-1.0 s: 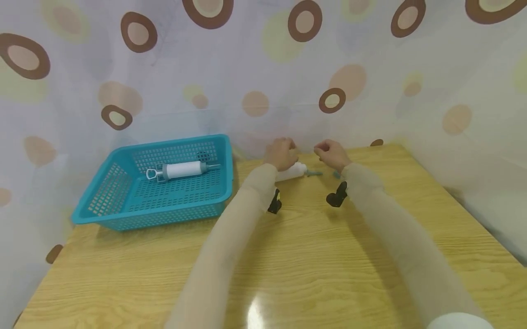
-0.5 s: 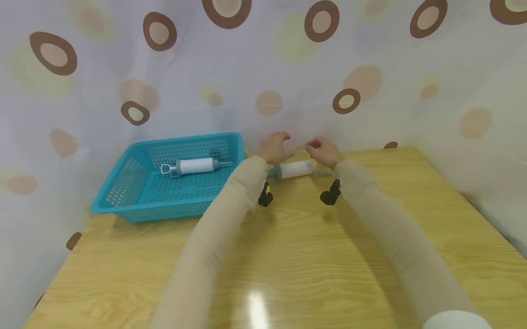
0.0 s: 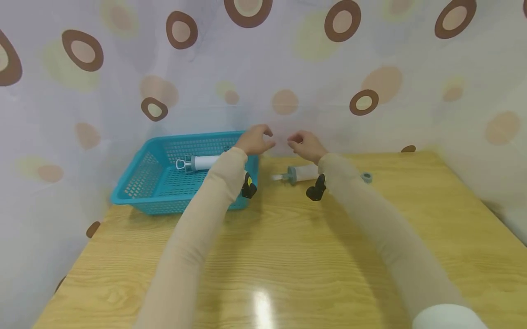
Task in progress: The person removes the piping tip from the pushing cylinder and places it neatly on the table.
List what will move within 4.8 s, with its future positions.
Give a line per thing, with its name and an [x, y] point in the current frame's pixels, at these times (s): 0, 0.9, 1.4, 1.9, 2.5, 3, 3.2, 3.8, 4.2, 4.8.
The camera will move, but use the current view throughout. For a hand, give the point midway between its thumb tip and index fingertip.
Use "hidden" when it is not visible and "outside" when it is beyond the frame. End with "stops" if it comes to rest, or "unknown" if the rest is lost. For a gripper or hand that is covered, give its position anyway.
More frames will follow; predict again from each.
gray-blue screw ring: [229, 162] [229, 162] [229, 162] [229, 162] [229, 162] hidden hidden hidden hidden [228, 151]
left hand: [279, 140] [220, 136] [213, 142] [201, 150] [202, 158] [202, 165] [204, 166] [203, 169] [201, 166] [201, 153]
right hand: [294, 143] [256, 128] [237, 129] [227, 136] [226, 148] [230, 162] [232, 162] [234, 167] [231, 166] [235, 150]

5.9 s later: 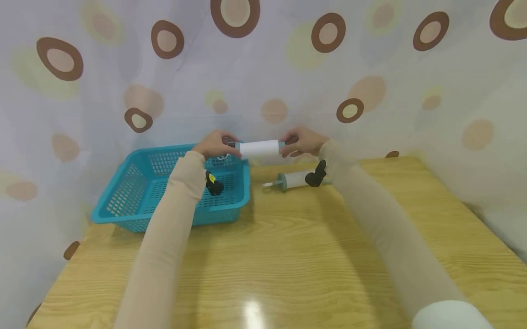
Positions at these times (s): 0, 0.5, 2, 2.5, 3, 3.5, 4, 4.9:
white piping cylinder with plunger: [259, 149] [277, 150] [310, 147] [308, 147] [303, 150] stops
gray-blue screw ring: [282, 147] [300, 147] [333, 144] [330, 144] [326, 145] stops
left hand: [247, 149] [264, 150] [297, 150] [294, 151] [289, 155] stops
right hand: [286, 149] [303, 149] [335, 140] [331, 141] stops

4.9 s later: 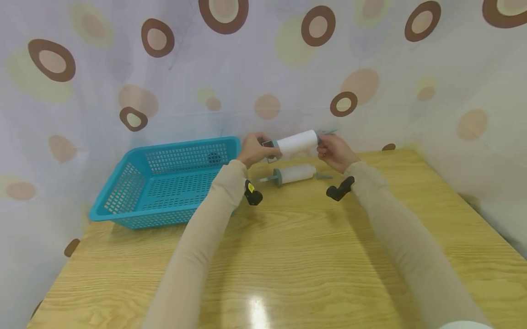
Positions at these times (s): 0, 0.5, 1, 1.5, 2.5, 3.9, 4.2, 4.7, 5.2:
white piping cylinder with plunger: [296, 143] [298, 143] [297, 143] [297, 143] [302, 146] [303, 149] [304, 160] [302, 181] [305, 191]
slender gray-blue piping tip: [330, 133] [333, 134] [333, 133] [331, 134] [336, 137] [338, 142] [338, 143] [334, 140] [331, 141]
gray-blue screw ring: [319, 136] [321, 137] [321, 137] [319, 138] [325, 142] [329, 142] [330, 142] [326, 139] [322, 140]
left hand: [283, 151] [285, 151] [285, 150] [284, 149] [289, 151] [290, 154] [289, 161] [290, 178] [291, 192]

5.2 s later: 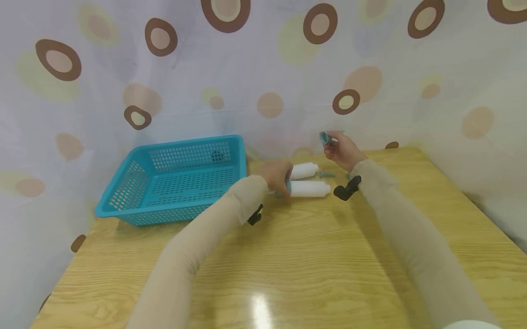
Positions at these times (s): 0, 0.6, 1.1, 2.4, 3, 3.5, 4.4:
slender gray-blue piping tip: [333, 139] [330, 142] [324, 146] [317, 143] [303, 146] [301, 148] [308, 150]
gray-blue screw ring: [324, 138] [322, 142] [317, 144] [308, 143] [310, 146] [310, 147] [316, 147]
left hand: [293, 189] [302, 180] [316, 143] [311, 144] [313, 148] stops
right hand: [329, 134] [326, 139] [322, 142] [324, 143] [318, 146] [317, 147] [322, 148]

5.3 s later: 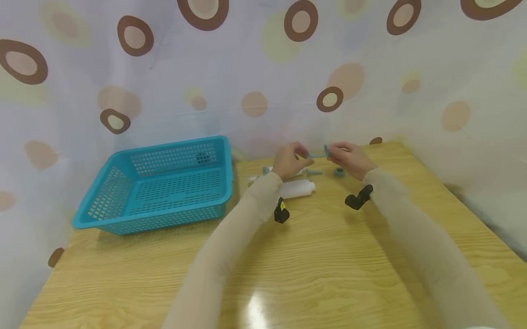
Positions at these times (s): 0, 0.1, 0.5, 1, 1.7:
slender gray-blue piping tip: [315, 156] [321, 159] [326, 172] [331, 187] [330, 188]
gray-blue screw ring: [327, 151] [332, 153] [340, 172] [349, 186] [347, 185]
left hand: [314, 158] [319, 160] [328, 175] [328, 185] [325, 174]
right hand: [332, 149] [337, 148] [343, 169] [350, 184] [348, 172]

